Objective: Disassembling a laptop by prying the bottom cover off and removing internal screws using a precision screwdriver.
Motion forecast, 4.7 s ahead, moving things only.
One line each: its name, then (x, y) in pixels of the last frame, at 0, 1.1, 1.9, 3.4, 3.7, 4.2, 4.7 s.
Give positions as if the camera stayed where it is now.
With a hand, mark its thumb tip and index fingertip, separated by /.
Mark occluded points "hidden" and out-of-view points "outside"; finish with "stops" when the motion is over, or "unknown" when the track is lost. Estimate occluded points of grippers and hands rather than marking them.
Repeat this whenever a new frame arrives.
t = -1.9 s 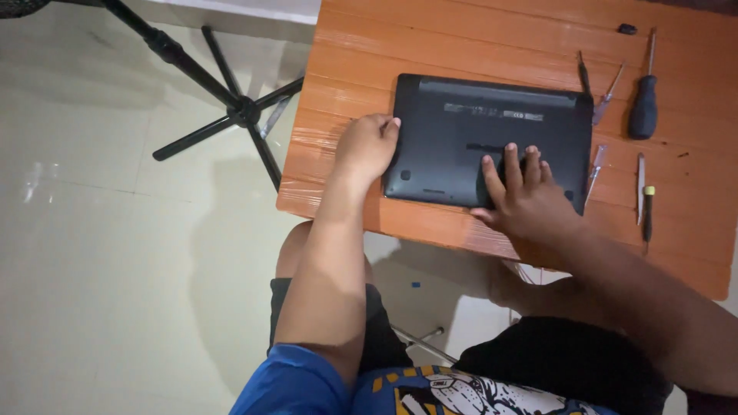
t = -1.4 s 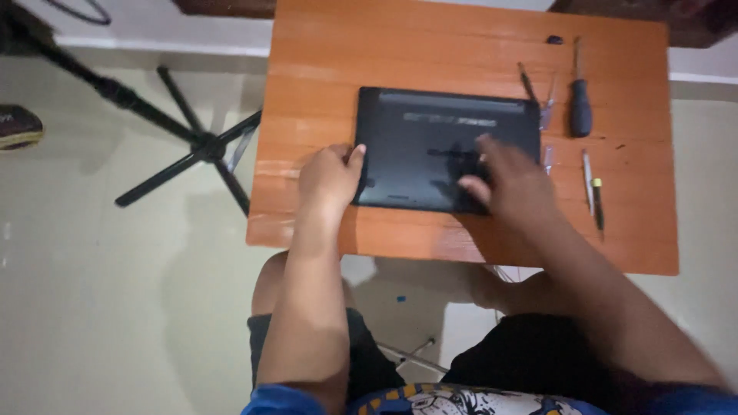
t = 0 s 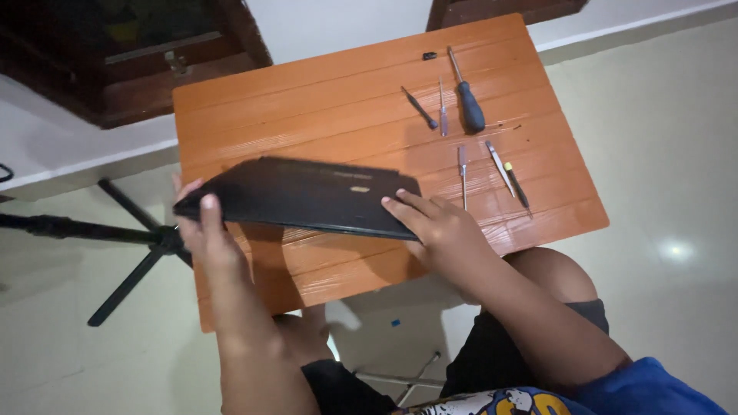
black laptop: (306, 198) (301, 235) (327, 234) (312, 236) stops
clear-handled screwdriver: (462, 173) (462, 173) (462, 173) (462, 173) (462, 173) (461, 172) (459, 122)
silver tweezers: (499, 167) (499, 167) (499, 167) (445, 110) (445, 118) stops
left hand: (208, 196)/(195, 183) (216, 222)/(185, 208) (222, 204)/(193, 199) (210, 207)/(190, 205) (219, 211)/(192, 205) (224, 220)/(194, 205) (217, 207)/(189, 203)
right hand: (408, 226)/(385, 203) (423, 324)/(385, 250) (430, 255)/(415, 219) (442, 97)/(463, 120) (523, 135)/(529, 143) (452, 180)/(470, 199) (463, 140)/(476, 149)

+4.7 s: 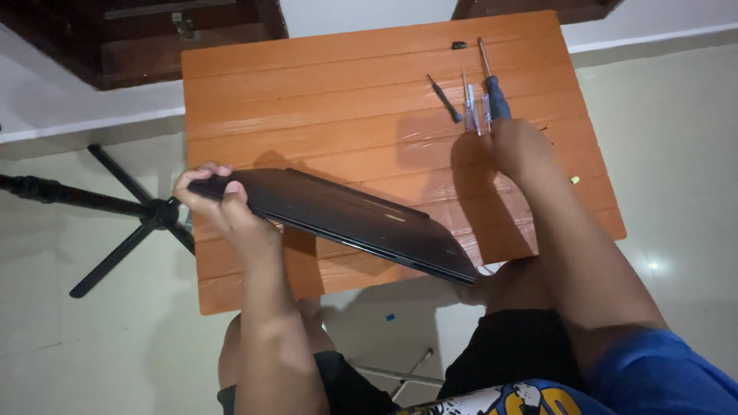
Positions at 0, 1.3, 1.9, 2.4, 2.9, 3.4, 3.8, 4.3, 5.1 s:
black laptop: (340, 221) (335, 205) (350, 207) (356, 202) (357, 207) (374, 217) (376, 215) (373, 216) (343, 212)
left hand: (236, 182)/(206, 175) (242, 189)/(215, 155) (303, 160)/(225, 135) (303, 161)/(228, 133) (301, 162)/(233, 138) (306, 164)/(241, 138) (306, 165)/(240, 141) (304, 170)/(240, 143) (280, 197)/(243, 165)
right hand: (488, 134)/(498, 146) (433, 258)/(418, 216) (445, 272)/(412, 223) (441, 267)/(413, 219) (441, 281)/(413, 222) (396, 217)/(374, 212) (402, 213)/(387, 209) (404, 215)/(387, 209) (388, 273)/(376, 223)

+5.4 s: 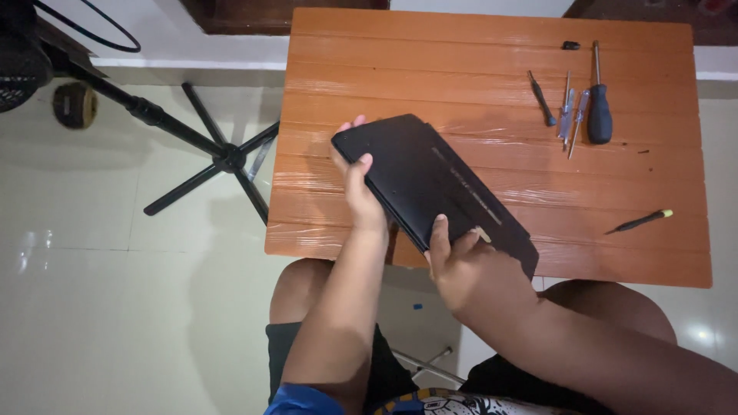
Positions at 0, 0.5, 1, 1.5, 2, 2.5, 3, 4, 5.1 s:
black laptop: (436, 196) (444, 196) (442, 183) (435, 189) (438, 190) (444, 179) (445, 155) (430, 156) (453, 177)
left hand: (368, 160)/(348, 130) (376, 152)/(354, 135) (365, 150)/(342, 132) (354, 148)/(331, 130) (327, 141)/(308, 132) (305, 129)/(292, 116) (292, 131)/(299, 112) (274, 143)/(290, 120) (372, 136)/(302, 96)
right hand: (443, 260)/(442, 220) (424, 252)/(436, 220) (432, 250)/(445, 216) (524, 186)/(528, 193) (558, 173)/(548, 191) (628, 178)/(571, 185) (646, 207)/(549, 181) (576, 164)/(527, 169) (527, 194)/(500, 216)

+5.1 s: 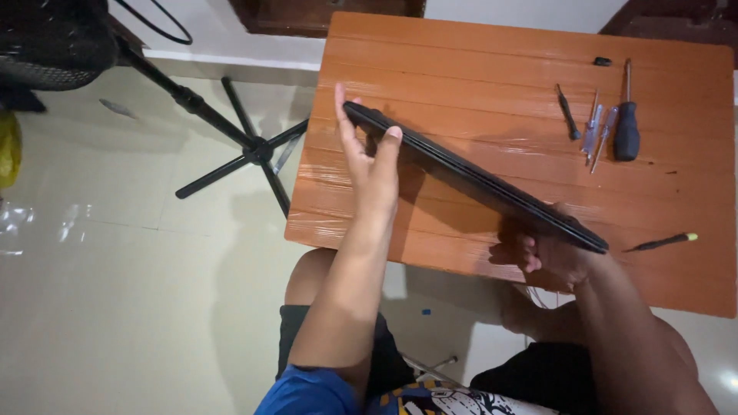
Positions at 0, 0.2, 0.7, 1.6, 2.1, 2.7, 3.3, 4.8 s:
black laptop: (473, 179) (473, 178) (478, 187) (499, 196) (503, 191) (502, 192) (497, 195) (500, 200)
left hand: (398, 132)/(337, 90) (400, 128)/(339, 90) (402, 120)/(346, 89) (492, 190)/(456, 132) (518, 207)/(491, 168) (514, 204)/(493, 169) (516, 221)/(487, 177) (516, 222)/(490, 181)
right hand: (547, 203)/(517, 224) (551, 206)/(520, 230) (554, 193)/(534, 229) (564, 251)/(566, 213) (546, 194)/(519, 198) (546, 192)/(536, 216) (540, 213)/(533, 202) (523, 197)/(531, 208)

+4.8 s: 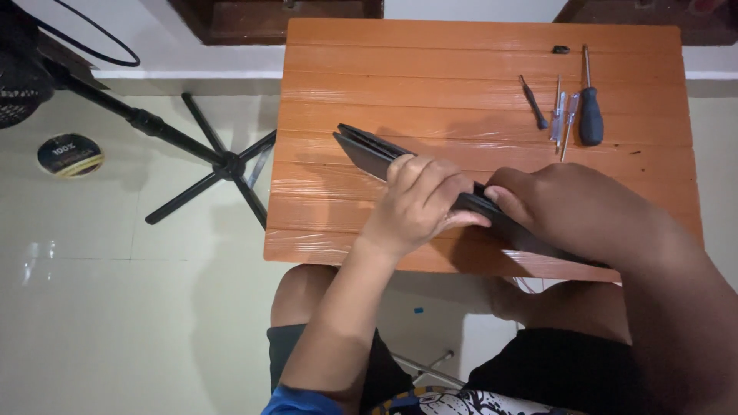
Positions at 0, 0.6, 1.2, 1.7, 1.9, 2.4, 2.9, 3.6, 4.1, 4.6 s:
black laptop: (475, 202) (466, 197) (461, 189) (469, 195) (480, 199) (467, 197) (468, 186) (469, 186) (475, 181) (479, 179)
left hand: (493, 223)/(463, 185) (494, 225)/(477, 187) (484, 229)/(477, 195) (471, 228)/(474, 201) (487, 221)/(474, 202) (475, 222)/(462, 213) (473, 225)/(458, 213) (479, 223)/(461, 213) (378, 207)/(366, 145) (386, 204)/(382, 161)
right hand: (497, 197)/(506, 206) (376, 145)/(402, 163) (398, 121)/(438, 131) (396, 146)/(405, 157) (530, 133)/(507, 139) (580, 200)/(548, 203) (604, 229)/(560, 205) (567, 238)/(535, 229) (567, 232)/(543, 218) (574, 224)/(550, 206)

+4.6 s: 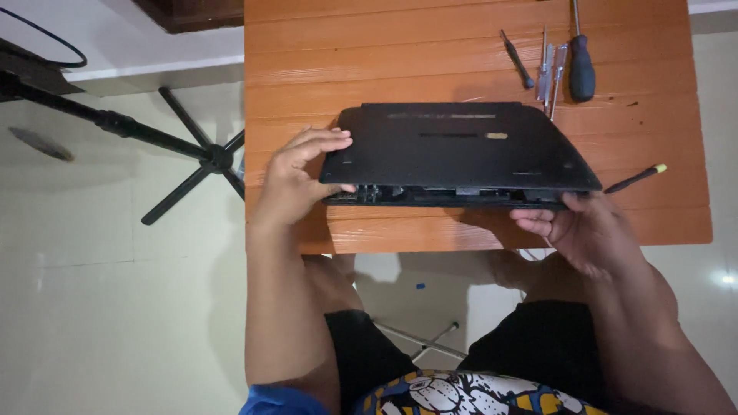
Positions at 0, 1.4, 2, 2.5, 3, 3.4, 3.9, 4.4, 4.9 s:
black laptop: (455, 153) (458, 176) (452, 171) (452, 169) (448, 170) (452, 170) (456, 157) (433, 119) (416, 96)
left hand: (358, 190)/(349, 144) (354, 155)/(338, 148) (337, 133)/(332, 141) (338, 116)/(323, 138) (343, 121)/(318, 149) (344, 125)/(326, 147) (336, 110)/(327, 134) (303, 90)/(320, 107) (292, 91)/(307, 90)
right hand: (562, 193)/(537, 175) (571, 198)/(550, 172) (569, 206)/(549, 169) (567, 219)/(542, 180) (578, 214)/(540, 199) (592, 194)/(542, 183) (600, 210)/(547, 177) (566, 155)/(578, 131) (552, 111)/(601, 83)

